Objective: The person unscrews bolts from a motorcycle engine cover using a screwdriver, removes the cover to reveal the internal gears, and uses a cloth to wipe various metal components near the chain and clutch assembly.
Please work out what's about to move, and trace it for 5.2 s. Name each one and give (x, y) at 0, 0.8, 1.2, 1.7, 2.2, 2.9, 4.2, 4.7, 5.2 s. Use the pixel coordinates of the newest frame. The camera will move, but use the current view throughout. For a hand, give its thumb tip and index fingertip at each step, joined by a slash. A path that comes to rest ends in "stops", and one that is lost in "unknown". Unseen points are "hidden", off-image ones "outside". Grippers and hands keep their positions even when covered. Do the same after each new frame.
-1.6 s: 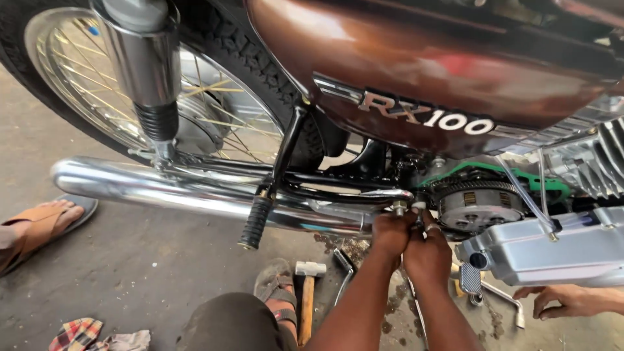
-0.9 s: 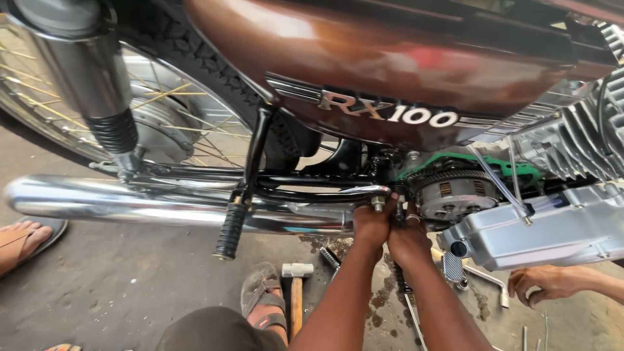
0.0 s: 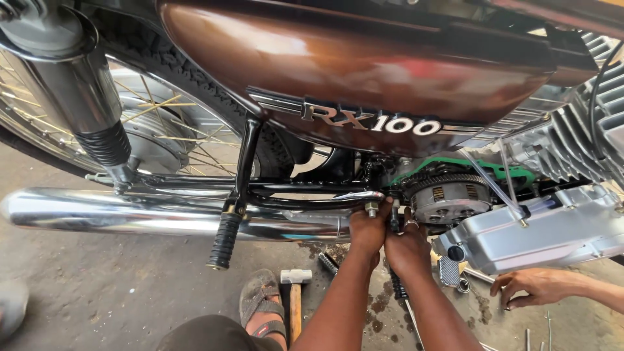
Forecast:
left hand: (391, 200)/(391, 207) (398, 206)/(397, 209) (396, 207)/(397, 210) (381, 219)/(374, 220) outside/(420, 328) outside/(409, 319) (438, 350)/(426, 312) (455, 345)/(440, 313) (448, 335)/(435, 294)
right hand: (387, 219)/(410, 206) (390, 223)/(410, 203) (386, 225)/(410, 202) (389, 240)/(402, 221) outside/(614, 310) (489, 347)/(486, 324) outside outside outside

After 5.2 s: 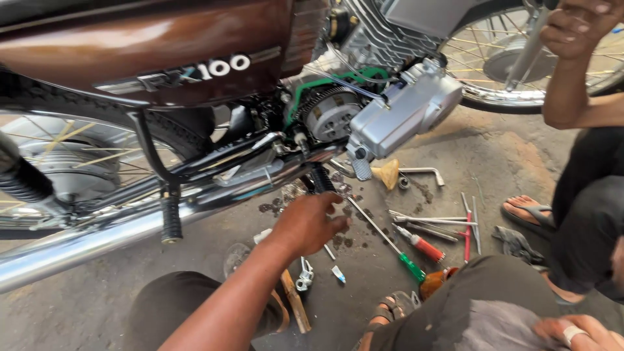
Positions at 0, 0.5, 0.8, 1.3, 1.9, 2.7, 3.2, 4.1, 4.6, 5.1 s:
grey wiping cloth: (505, 329) (515, 269) (366, 213) (341, 221) (347, 186) (338, 248) (368, 219) (362, 207) (341, 174) (361, 215)
left hand: (348, 223)/(339, 200) (358, 205)/(360, 195) (372, 241)/(366, 236) (335, 189)/(323, 185) (351, 204)/(351, 201) (338, 254)/(347, 209) (367, 279)/(375, 258) (391, 263)/(383, 252) (338, 177)/(330, 180) (359, 198)/(376, 202)
right hand: (533, 328)/(548, 304) (585, 240)/(590, 215) (394, 204)/(394, 182) (368, 195)/(382, 162) (332, 236)/(327, 225) (308, 235)/(306, 215) (354, 209)/(355, 193) (362, 235)/(353, 214) (355, 214)/(355, 206) (365, 200)/(358, 198)

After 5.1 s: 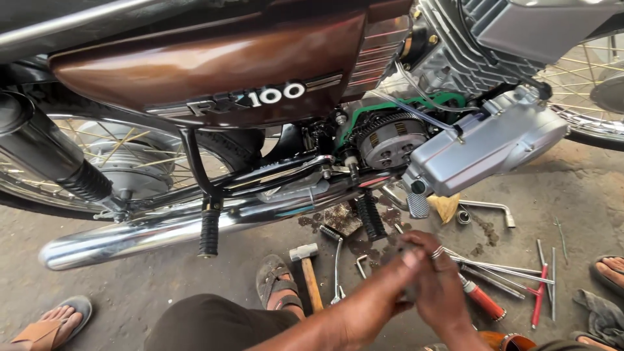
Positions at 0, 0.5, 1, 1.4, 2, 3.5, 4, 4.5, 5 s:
grey wiping cloth: (409, 273) (357, 255) (377, 250) (434, 240) (404, 256) (378, 276) (384, 262) stops
left hand: (409, 252)/(427, 250) (394, 327)/(386, 295) (385, 313)/(382, 275) (391, 298)/(427, 251) (405, 306)/(399, 224) (366, 295)/(361, 274) (375, 274)/(384, 223) (370, 273)/(382, 229) (371, 276)/(382, 231)
right hand: (413, 247)/(404, 239) (376, 265)/(366, 249) (390, 251)/(387, 238) (451, 223)/(441, 218) (426, 244)/(401, 244) (400, 264)/(432, 228) (395, 274)/(394, 247) (386, 272)/(392, 246) (386, 271)/(390, 245)

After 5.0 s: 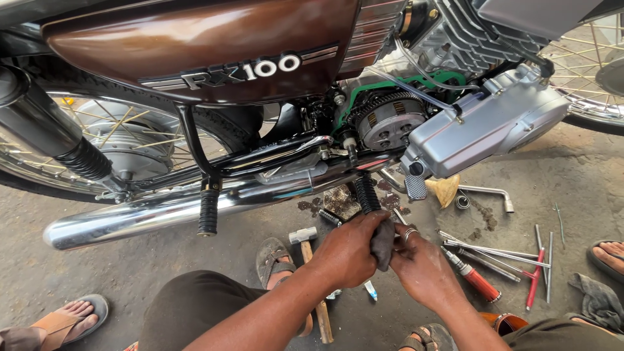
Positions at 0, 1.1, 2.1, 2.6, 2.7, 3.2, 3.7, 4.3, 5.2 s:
grey wiping cloth: (383, 243) (383, 246) (394, 241) (364, 238) (361, 238) (347, 216) (394, 264) (397, 235) (362, 202)
left hand: (372, 255)/(384, 212) (372, 257)/(385, 222) (386, 222)/(365, 189) (358, 203)/(355, 170) (348, 201)/(347, 169) (327, 184)/(328, 161) (410, 275)/(405, 233) (400, 239)/(377, 196) (345, 159)/(347, 164)
right hand: (388, 251)/(392, 226) (394, 254)/(396, 225) (401, 241)/(400, 216) (367, 253)/(362, 230) (367, 253)/(363, 238) (377, 242)/(377, 250) (375, 283)/(379, 253) (372, 255)/(390, 215) (371, 215)/(369, 194)

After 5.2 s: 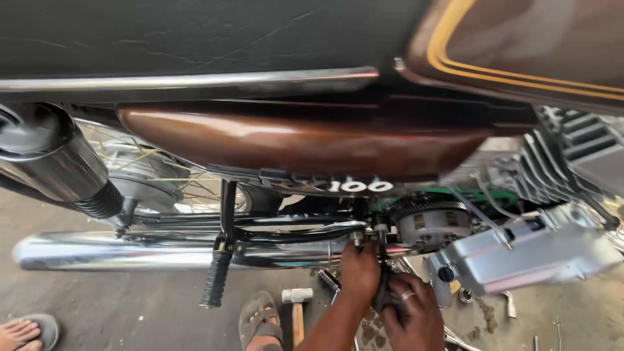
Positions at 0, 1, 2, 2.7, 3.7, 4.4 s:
left hand: (375, 240)/(373, 243) (387, 247)/(382, 240) (400, 244)/(368, 209) (396, 248)/(384, 247) (393, 250)/(392, 250) (385, 239)/(384, 237)
right hand: (391, 307)/(394, 284) (393, 300)/(397, 291) (384, 296)/(391, 275) (385, 298)/(391, 278) (389, 295)/(395, 280) (387, 294)/(394, 281)

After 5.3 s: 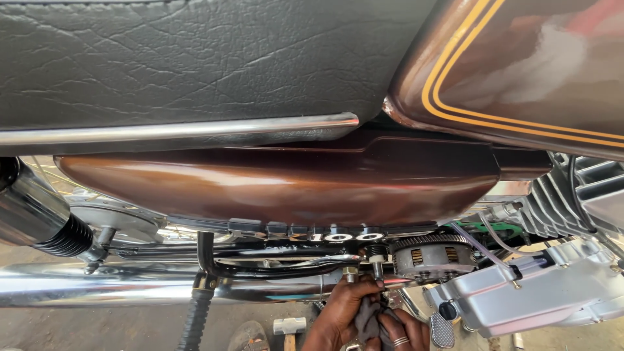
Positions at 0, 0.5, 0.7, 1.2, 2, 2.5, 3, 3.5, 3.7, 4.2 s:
left hand: (380, 283)/(377, 286) (390, 281)/(391, 286) (392, 278)/(394, 284) (382, 283)/(387, 275) (376, 258)/(370, 264) (373, 258)/(379, 270) (379, 266)/(377, 265) (377, 266)/(378, 265) (379, 270)/(384, 269) (377, 272)/(388, 271)

